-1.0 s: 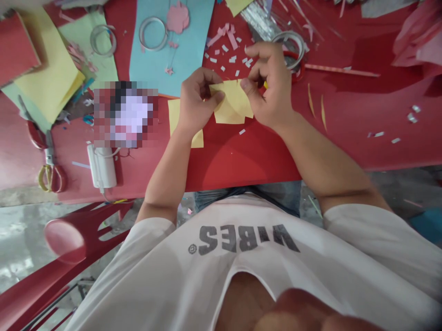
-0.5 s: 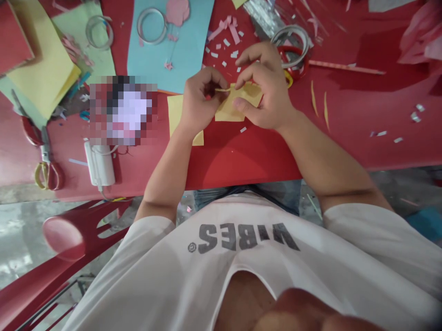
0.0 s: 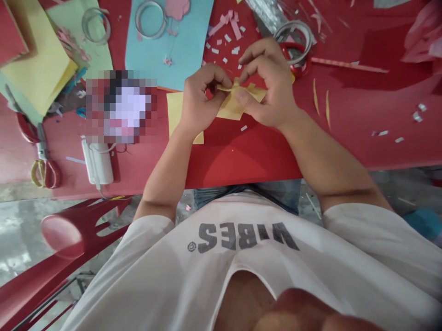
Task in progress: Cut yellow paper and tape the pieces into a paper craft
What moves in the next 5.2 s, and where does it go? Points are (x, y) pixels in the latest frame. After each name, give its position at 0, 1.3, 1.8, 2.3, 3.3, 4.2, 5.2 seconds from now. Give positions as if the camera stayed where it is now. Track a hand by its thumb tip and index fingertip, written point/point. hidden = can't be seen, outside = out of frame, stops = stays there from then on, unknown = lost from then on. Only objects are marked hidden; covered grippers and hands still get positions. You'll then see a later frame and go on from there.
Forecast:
yellow paper craft piece: (233, 100) (230, 91) (235, 93) (228, 100) (230, 110) stops
white tape roll: (293, 41) (293, 41) (293, 41) (277, 43) (251, 46) (246, 52) (247, 52)
left hand: (232, 90)/(230, 90) (233, 85)/(220, 84) unknown
right hand: (237, 94)/(240, 88) (228, 103)/(234, 90) (229, 92)/(240, 55) unknown

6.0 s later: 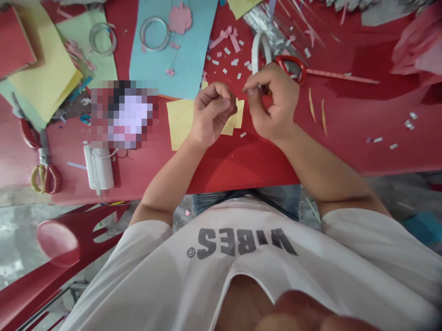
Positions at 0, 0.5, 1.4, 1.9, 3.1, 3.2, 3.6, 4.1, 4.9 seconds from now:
white tape roll: (261, 57) (252, 81) (255, 75) (256, 70) (255, 77) (253, 78) (275, 61) (292, 54) (296, 59)
small piece of double-sided tape: hidden hidden hidden hidden hidden hidden (181, 65) (213, 75) (252, 85)
left hand: (230, 94)/(226, 102) (239, 99)/(234, 105) (236, 90)/(226, 87) (238, 90)/(236, 85) (232, 87)/(233, 99) (230, 87)/(232, 97) (180, 52)/(188, 71) (211, 71)/(216, 78) (243, 114)/(254, 80)
right hand: (251, 89)/(244, 93) (236, 103)/(242, 98) (242, 100)/(234, 94) (237, 98)/(237, 96) (237, 100)/(237, 101) (236, 98)/(236, 100) (261, 87)/(254, 87) (267, 60)/(278, 72) (243, 96)/(248, 96)

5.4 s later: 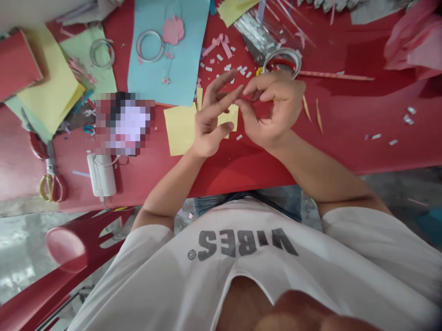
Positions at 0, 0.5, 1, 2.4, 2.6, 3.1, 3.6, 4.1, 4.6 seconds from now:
small piece of double-sided tape: (242, 92) (240, 94) (242, 85) (238, 85) (239, 82) (240, 83) (243, 89) (242, 84) (255, 79)
left hand: (226, 131)/(240, 89) (223, 132)/(239, 92) (232, 126)/(238, 83) (222, 124)/(237, 81) (225, 127)/(236, 81) (233, 120)/(242, 80) (234, 122)/(241, 83) (233, 118)/(237, 79) (222, 121)/(231, 80)
right hand: (241, 111)/(252, 104) (242, 104)/(251, 104) (247, 96)/(264, 87) (243, 97)/(236, 76) (241, 101)/(235, 76) (243, 97)/(236, 79) (246, 94)/(235, 79) (243, 98)/(250, 74) (259, 82)/(276, 75)

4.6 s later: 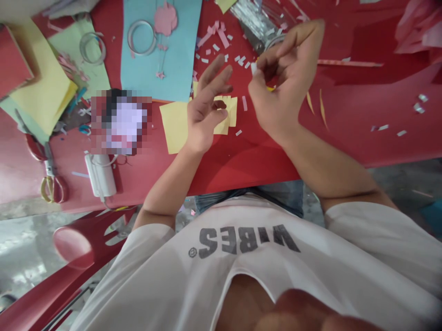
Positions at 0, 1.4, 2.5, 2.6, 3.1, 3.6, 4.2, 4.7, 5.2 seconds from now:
small piece of double-sided tape: (253, 68) (239, 82) (234, 81) (235, 81) hidden hidden hidden hidden hidden
left hand: (219, 116)/(228, 72) (227, 123)/(228, 67) (231, 113)/(230, 78) (230, 112)/(229, 77) (220, 115)/(212, 95) (218, 101)/(207, 99) (221, 99)/(212, 91) (224, 103)/(218, 86) (224, 98)/(217, 83)
right hand: (258, 72)/(277, 63) (235, 88)/(243, 87) (238, 82)/(238, 87) (239, 81)/(239, 87) (230, 93)/(233, 64) (223, 102)/(223, 71) (223, 92)/(231, 66) (225, 95)/(232, 70) (229, 98)/(233, 96)

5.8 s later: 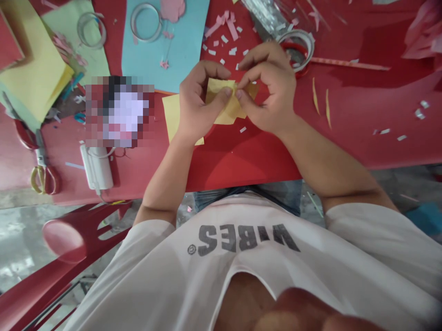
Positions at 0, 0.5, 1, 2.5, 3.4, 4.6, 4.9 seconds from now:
yellow paper craft piece: (231, 102) (232, 104) (233, 104) (230, 103) hidden (227, 111) (227, 111)
white tape roll: (294, 50) (294, 50) (294, 50) (294, 50) (288, 54) (258, 51) (254, 59)
left hand: (232, 93)/(228, 76) (232, 101)/(227, 80) (233, 99)/(228, 79) (231, 93)/(219, 74) unknown
right hand: (237, 92)/(241, 94) (231, 94)/(238, 94) (235, 93)/(243, 96) (232, 96)/(247, 64) (272, 69)/(265, 46) (239, 85)/(248, 88) (233, 90)/(244, 90)

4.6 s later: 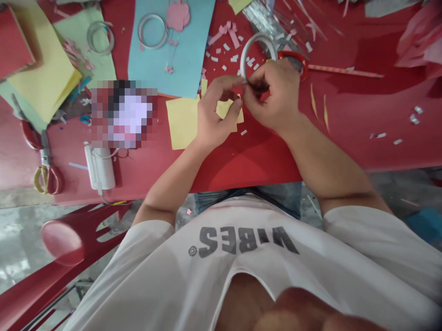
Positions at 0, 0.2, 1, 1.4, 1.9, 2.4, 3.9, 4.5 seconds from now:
white tape roll: (258, 59) (255, 66) (250, 70) (257, 60) (287, 57) (295, 54) stops
small piece of double-sided tape: hidden hidden hidden (192, 69) (212, 82) (244, 88) (253, 81) (255, 76)
left hand: (240, 104)/(241, 77) (241, 98)/(229, 56) (236, 94)/(231, 96) (199, 65)/(200, 80) (214, 73)/(215, 87) (231, 99)/(239, 87) (239, 119)/(245, 82) (242, 110)/(252, 82)
right hand: (240, 90)/(249, 93) (234, 94)/(245, 95) (233, 94)/(246, 99) (245, 86)/(255, 93) (262, 72)/(269, 72) (247, 90)/(253, 93) (256, 96)/(266, 102) (269, 79)/(276, 77)

